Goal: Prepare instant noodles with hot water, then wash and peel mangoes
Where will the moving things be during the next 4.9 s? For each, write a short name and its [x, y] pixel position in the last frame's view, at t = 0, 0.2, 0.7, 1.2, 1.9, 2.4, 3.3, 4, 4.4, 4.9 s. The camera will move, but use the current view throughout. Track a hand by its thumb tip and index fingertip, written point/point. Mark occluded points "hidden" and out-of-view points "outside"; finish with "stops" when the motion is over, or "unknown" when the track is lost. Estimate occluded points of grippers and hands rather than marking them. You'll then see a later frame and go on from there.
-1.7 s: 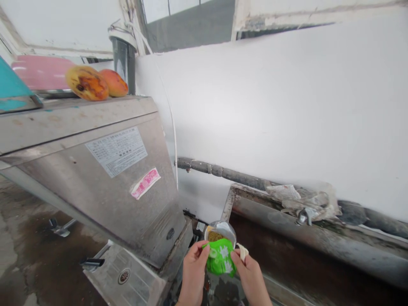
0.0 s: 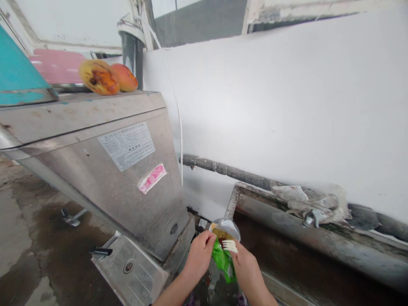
green seasoning packet: [223, 259] [223, 258] [224, 251] [227, 249] [226, 238] [225, 241] [225, 238] [224, 237] [227, 233] [230, 232]
white plastic fork: [229, 247] [232, 239] [238, 236] [243, 231] [245, 238] [237, 240] [239, 240] [242, 239] [248, 238] [250, 240]
left hand: [213, 237]/[217, 244] [210, 234]/[214, 241] [209, 230]/[213, 236] [211, 248]/[221, 238] [215, 238]/[217, 245] [214, 237]/[218, 242] [214, 238]/[221, 234] [215, 242]/[217, 236] [217, 245]/[219, 235] [214, 241]/[218, 232]
right hand: [232, 246]/[226, 248] [230, 241]/[225, 240] [233, 237]/[230, 243] [233, 237]/[232, 243] [236, 238]/[232, 235] [238, 244]/[233, 248] [238, 243]/[234, 250] [237, 240]/[235, 249] [239, 238]/[237, 251] [240, 240]/[238, 251]

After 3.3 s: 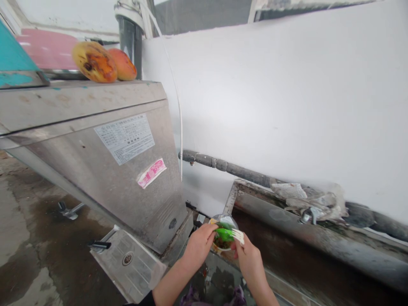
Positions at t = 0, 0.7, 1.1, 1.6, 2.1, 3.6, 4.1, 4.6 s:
white plastic fork: [238, 235] [241, 234] [247, 233] [249, 235] [247, 238] [240, 240] [240, 243] [252, 240]
left hand: [213, 233]/[220, 230] [214, 237]/[216, 231] [216, 239]/[218, 230] [213, 236]/[218, 227] [209, 234]/[215, 225] [213, 234]/[213, 237] [212, 234]/[212, 224] [210, 231]/[211, 232]
right hand: [237, 239]/[233, 245] [236, 236]/[233, 244] [238, 233]/[235, 246] [239, 235]/[237, 246] [241, 237]/[238, 246] [240, 244]/[233, 238] [242, 247]/[233, 236] [245, 238]/[241, 231]

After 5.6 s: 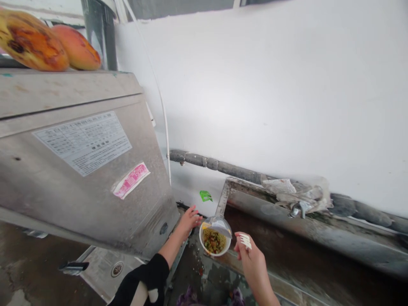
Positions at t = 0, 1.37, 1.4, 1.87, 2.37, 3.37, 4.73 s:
yellow instant noodle cup: [215, 239] [245, 241] [247, 241] [275, 247] [278, 234] [261, 249] hidden
green seasoning packet: [206, 196] [187, 251] stops
white plastic fork: [245, 241] [264, 224] [265, 223] [283, 222] [316, 220] [263, 210] [79, 269]
left hand: [201, 216]/[195, 207] [226, 229]/[229, 222] [229, 229]/[230, 220] [261, 231]/[267, 236] [268, 219]/[273, 228] [239, 232]/[245, 229] unknown
right hand: [240, 240]/[235, 236] [257, 220]/[252, 222] [258, 220]/[253, 223] [283, 224]/[276, 224] [318, 220]/[308, 217] [258, 211]/[252, 214] [78, 270]/[75, 271]

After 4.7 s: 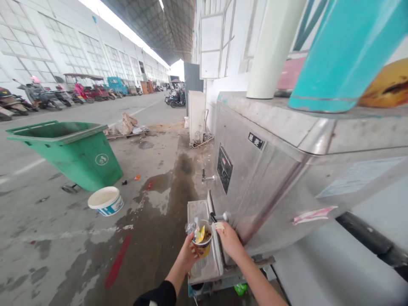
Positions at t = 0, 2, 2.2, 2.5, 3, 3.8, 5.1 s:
white plastic fork: [218, 226] [208, 214] [209, 215] [208, 217] [209, 222] [205, 219] [204, 217]
black water boiler tap handle: [213, 218] [205, 229] [205, 228] [204, 226] [204, 223] [202, 222] [200, 221]
right hand: [219, 228]/[215, 224] [200, 227]/[202, 227] [200, 227]/[202, 227] [199, 228]/[203, 229] [199, 229]/[204, 233] [196, 227]/[201, 230] [194, 225]/[200, 228]

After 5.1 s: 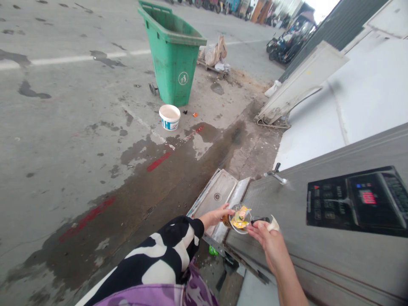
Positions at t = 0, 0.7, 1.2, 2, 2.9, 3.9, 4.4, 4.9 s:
yellow instant noodle cup: [240, 218] [239, 217] [239, 217] [241, 216] [241, 217] [239, 222] [246, 255] outside
white plastic fork: [273, 224] [273, 224] [273, 223] [272, 223] [271, 225] [256, 238] [251, 289] outside
black water boiler tap handle: [261, 220] [260, 220] [261, 219] [261, 218] [256, 223] [268, 227] stops
right hand: [257, 220]/[256, 225] [257, 220]/[256, 225] [256, 220]/[255, 225] [256, 220]/[255, 224] [258, 220]/[255, 217] [272, 248]/[261, 237] [258, 284]/[253, 263] outside

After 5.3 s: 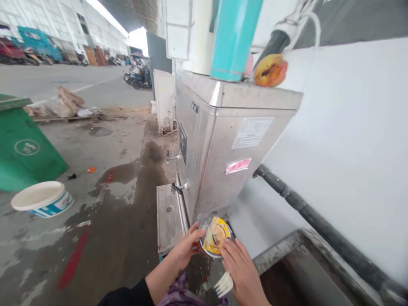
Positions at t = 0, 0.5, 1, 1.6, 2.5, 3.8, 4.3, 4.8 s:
yellow instant noodle cup: [215, 236] [243, 246] [267, 241] [360, 175] [337, 53] [328, 54] [332, 52] [328, 50]
white plastic fork: [224, 285] outside [338, 298] outside [397, 39] hidden hidden [363, 40]
right hand: [228, 262]/[219, 249] [256, 278]/[247, 259] [314, 269]/[306, 247] outside/[391, 157] [381, 35]/[371, 21] unknown

